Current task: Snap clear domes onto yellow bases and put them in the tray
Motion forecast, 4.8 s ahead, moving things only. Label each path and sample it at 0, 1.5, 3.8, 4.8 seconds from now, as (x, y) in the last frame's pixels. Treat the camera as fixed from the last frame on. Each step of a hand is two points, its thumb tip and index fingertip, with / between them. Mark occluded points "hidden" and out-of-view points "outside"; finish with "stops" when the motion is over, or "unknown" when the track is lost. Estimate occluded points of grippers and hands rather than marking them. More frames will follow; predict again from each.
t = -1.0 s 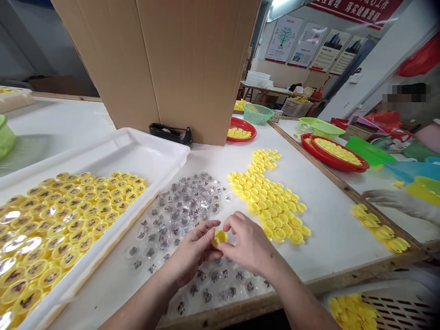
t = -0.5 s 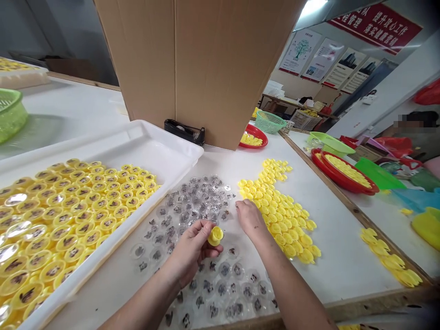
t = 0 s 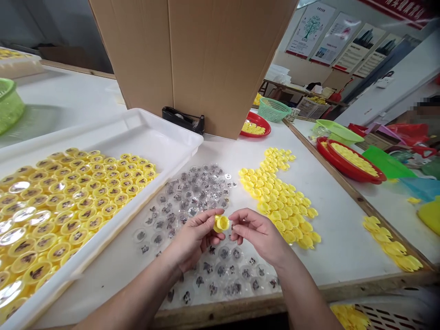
yellow plastic base: (221, 224) (226, 232) hidden hidden
left hand: (218, 218)/(222, 212) (225, 230)/(228, 222) (124, 148)/(120, 148) (276, 244)/(271, 228)
right hand: (234, 227)/(230, 221) (229, 240)/(227, 230) unknown

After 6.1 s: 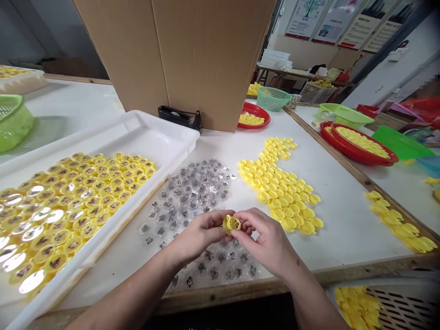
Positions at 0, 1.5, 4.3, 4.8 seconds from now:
yellow plastic base: hidden hidden (292, 222) (259, 221)
left hand: (235, 234)/(240, 221) (233, 229)/(235, 215) (192, 191)/(195, 177) (226, 216)/(227, 211)
right hand: (237, 231)/(232, 221) (235, 230)/(228, 220) (290, 223)/(289, 217) (265, 224)/(264, 222)

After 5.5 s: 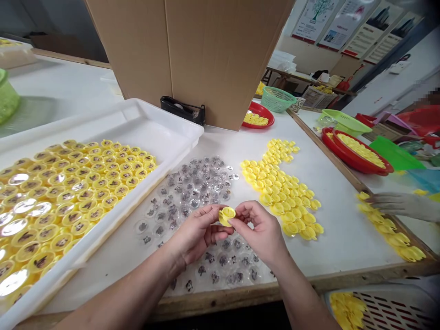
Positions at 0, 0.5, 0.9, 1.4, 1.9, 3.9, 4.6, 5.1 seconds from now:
yellow plastic base: (227, 216) (216, 206) (216, 208) (227, 221) (231, 225) (90, 133) (94, 141) hidden
clear printed dome: hidden (235, 227) (240, 228) (233, 221) (235, 225) (89, 131) (94, 139) hidden
left hand: (222, 210)/(227, 210) (212, 198)/(216, 195) (212, 198)/(217, 198) (226, 217)/(232, 210) (232, 222)/(234, 215) (93, 127)/(88, 126) (99, 133)/(94, 132) (149, 160)/(154, 147)
right hand: (232, 220)/(235, 214) (237, 230)/(233, 224) (237, 232)/(235, 226) (240, 228)/(233, 219) (241, 231)/(233, 220) unknown

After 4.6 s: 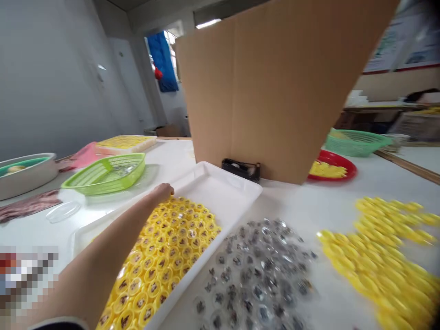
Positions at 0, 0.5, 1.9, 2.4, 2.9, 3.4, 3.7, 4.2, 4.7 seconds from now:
yellow plastic base: hidden outside (283, 318) (281, 310) (280, 309) (291, 324) (287, 315) (296, 327) outside
clear printed dome: hidden hidden (299, 289) (307, 306) hidden hidden hidden hidden hidden
left hand: (175, 191)/(173, 189) (212, 229)/(216, 214) (280, 304)/(288, 301) (278, 301)/(282, 292) (277, 302)/(283, 290) (287, 317)/(290, 305) (282, 310)/(286, 297) (288, 320)/(292, 306) outside/(310, 328)

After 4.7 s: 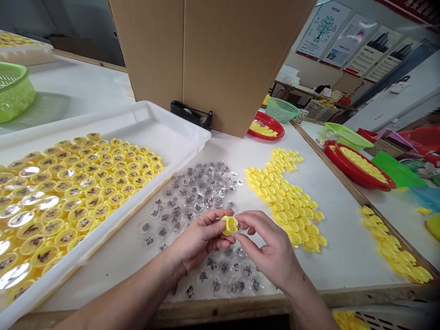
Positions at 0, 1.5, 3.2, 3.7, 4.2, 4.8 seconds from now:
yellow plastic base: (229, 225) (235, 233) (154, 137) (115, 137) hidden hidden
clear printed dome: (234, 225) (239, 233) (154, 136) (115, 136) hidden hidden
left hand: (229, 223)/(232, 214) (238, 235)/(236, 225) (156, 141)/(154, 134) (121, 132)/(119, 131) (122, 122)/(122, 123) (220, 220)/(221, 215)

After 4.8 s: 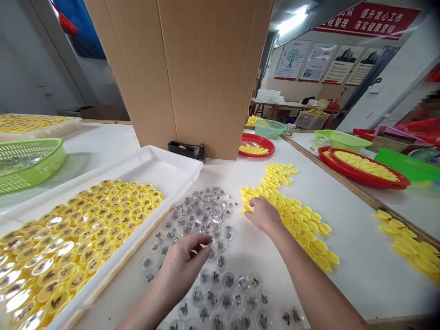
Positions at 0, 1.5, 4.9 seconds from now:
yellow plastic base: (247, 209) (220, 248) hidden
left hand: (210, 246)/(213, 241) (217, 245)/(221, 237) (115, 170)/(123, 167)
right hand: (249, 211)/(250, 208) (227, 254)/(224, 243) (253, 214)/(251, 209)

